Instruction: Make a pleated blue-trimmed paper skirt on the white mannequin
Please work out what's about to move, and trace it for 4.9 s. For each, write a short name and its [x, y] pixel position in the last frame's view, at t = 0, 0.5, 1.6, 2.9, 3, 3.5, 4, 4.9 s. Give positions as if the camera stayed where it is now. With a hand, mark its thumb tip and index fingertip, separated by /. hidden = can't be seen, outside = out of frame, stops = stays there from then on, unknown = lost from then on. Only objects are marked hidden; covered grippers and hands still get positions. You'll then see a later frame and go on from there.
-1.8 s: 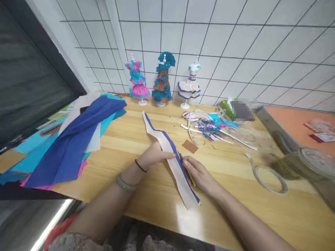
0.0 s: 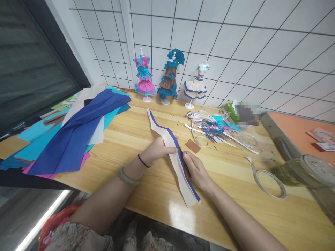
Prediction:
cream paper strip with blue trim: [174, 154] [175, 154] [177, 156] [178, 156] [178, 156] [180, 158] stops

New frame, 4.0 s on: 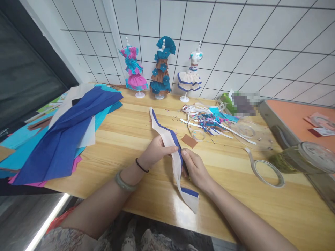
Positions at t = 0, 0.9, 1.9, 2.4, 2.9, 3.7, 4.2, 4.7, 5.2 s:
yellow and black thread snips: [185, 165] [185, 165] [185, 165] [183, 164] [185, 165] [186, 165] [186, 165] [187, 156] [187, 155]
left hand: [180, 149]/[177, 137] [181, 147]/[175, 139] [181, 148]/[176, 140] [176, 142]/[174, 137] [182, 148]/[177, 140] [182, 148]/[178, 139] [181, 148]/[178, 140] [177, 144]/[176, 137] [175, 139]/[176, 143]
right hand: [183, 151]/[183, 165] [183, 151]/[183, 165] [182, 150]/[182, 163] [179, 153]/[181, 165] [181, 151]/[182, 163] [182, 151]/[182, 162] [182, 151]/[183, 162] [188, 147]/[180, 154] [173, 162]/[182, 165]

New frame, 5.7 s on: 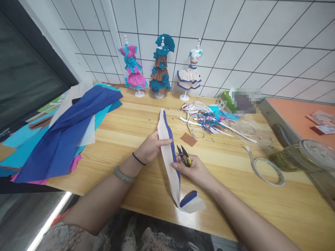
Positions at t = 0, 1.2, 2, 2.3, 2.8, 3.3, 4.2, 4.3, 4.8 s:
cream paper strip with blue trim: [170, 157] [163, 152] [162, 152] [167, 164] [171, 162] [171, 165] [175, 165] stops
yellow and black thread snips: [184, 156] [187, 154] [187, 160] [198, 175] [200, 180] [203, 165] [191, 151] [188, 150] [182, 157]
left hand: [175, 141]/[173, 135] [152, 120]/[145, 115] [149, 119]/[144, 114] [165, 132]/[161, 126] [161, 128]/[156, 124] [165, 132]/[160, 127] [177, 155]/[176, 147] [176, 154]/[176, 145] [175, 156]/[177, 144]
right hand: [172, 164]/[179, 167] [173, 165]/[179, 165] [177, 171]/[185, 172] [188, 184]/[187, 186] [190, 193]/[196, 195] [191, 172]/[192, 171] [181, 153]/[183, 156] [186, 152]/[182, 157] [180, 163]/[179, 166]

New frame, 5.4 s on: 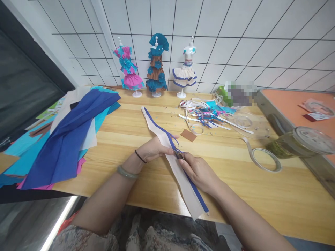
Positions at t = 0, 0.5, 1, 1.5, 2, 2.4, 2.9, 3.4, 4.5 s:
cream paper strip with blue trim: [175, 162] [175, 162] [176, 162] [176, 161] [173, 152] [174, 148] [170, 142] [175, 151] [173, 148]
yellow and black thread snips: [180, 154] [180, 154] [180, 153] [192, 155] [192, 152] [191, 150] [183, 152] [197, 147] [215, 139]
left hand: [176, 153]/[179, 138] [175, 153]/[179, 137] [177, 153]/[179, 138] [176, 151]/[177, 137] [176, 146]/[175, 134] [180, 152]/[178, 137] [176, 146]/[175, 129] [181, 153]/[181, 136] [180, 152]/[180, 136]
right hand: [180, 160]/[179, 162] [179, 158]/[180, 162] [180, 158]/[181, 163] [191, 147]/[186, 155] [180, 159]/[186, 164] [182, 154]/[184, 158] [186, 153]/[184, 161] [184, 154]/[190, 152] [198, 141]/[205, 143]

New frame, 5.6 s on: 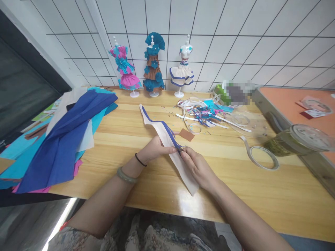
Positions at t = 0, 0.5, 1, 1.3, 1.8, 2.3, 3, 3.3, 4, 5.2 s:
cream paper strip with blue trim: [171, 145] [171, 145] [171, 145] [171, 145] [171, 146] [169, 154] [170, 153] [169, 153] [167, 163] [168, 165]
yellow and black thread snips: [183, 149] [183, 149] [183, 149] [182, 149] [191, 147] [190, 155] [189, 160] [195, 168] [199, 154] [186, 164]
left hand: [178, 150]/[177, 133] [178, 151]/[178, 134] [178, 151]/[178, 134] [179, 151]/[178, 135] [179, 150]/[179, 136] [161, 127]/[162, 131] [168, 137]/[167, 132] [166, 135]/[164, 131] [168, 138]/[167, 136] [174, 143]/[172, 137]
right hand: [181, 153]/[180, 159] [182, 153]/[181, 160] [182, 152]/[180, 160] [182, 151]/[182, 160] [182, 150]/[185, 155] [178, 165]/[183, 163] [180, 174]/[191, 170] [192, 188]/[197, 178] [189, 165]/[196, 164] [184, 151]/[179, 161]

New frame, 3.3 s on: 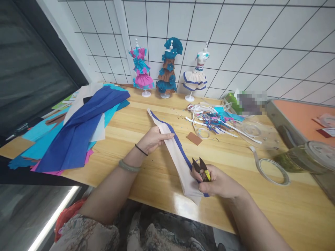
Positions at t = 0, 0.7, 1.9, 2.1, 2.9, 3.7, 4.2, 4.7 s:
cream paper strip with blue trim: [177, 153] [173, 163] [174, 165] [175, 165] [177, 166] stops
yellow and black thread snips: [202, 171] [206, 158] [192, 166] stops
left hand: [176, 136]/[173, 132] [176, 139]/[175, 137] [183, 144]/[180, 139] [185, 147]/[182, 141] [190, 153]/[186, 147] stops
right hand: [199, 189]/[203, 181] [196, 168]/[202, 168] [192, 154]/[185, 163] [192, 152]/[185, 161] [193, 149]/[188, 172] [193, 149]/[189, 173] stops

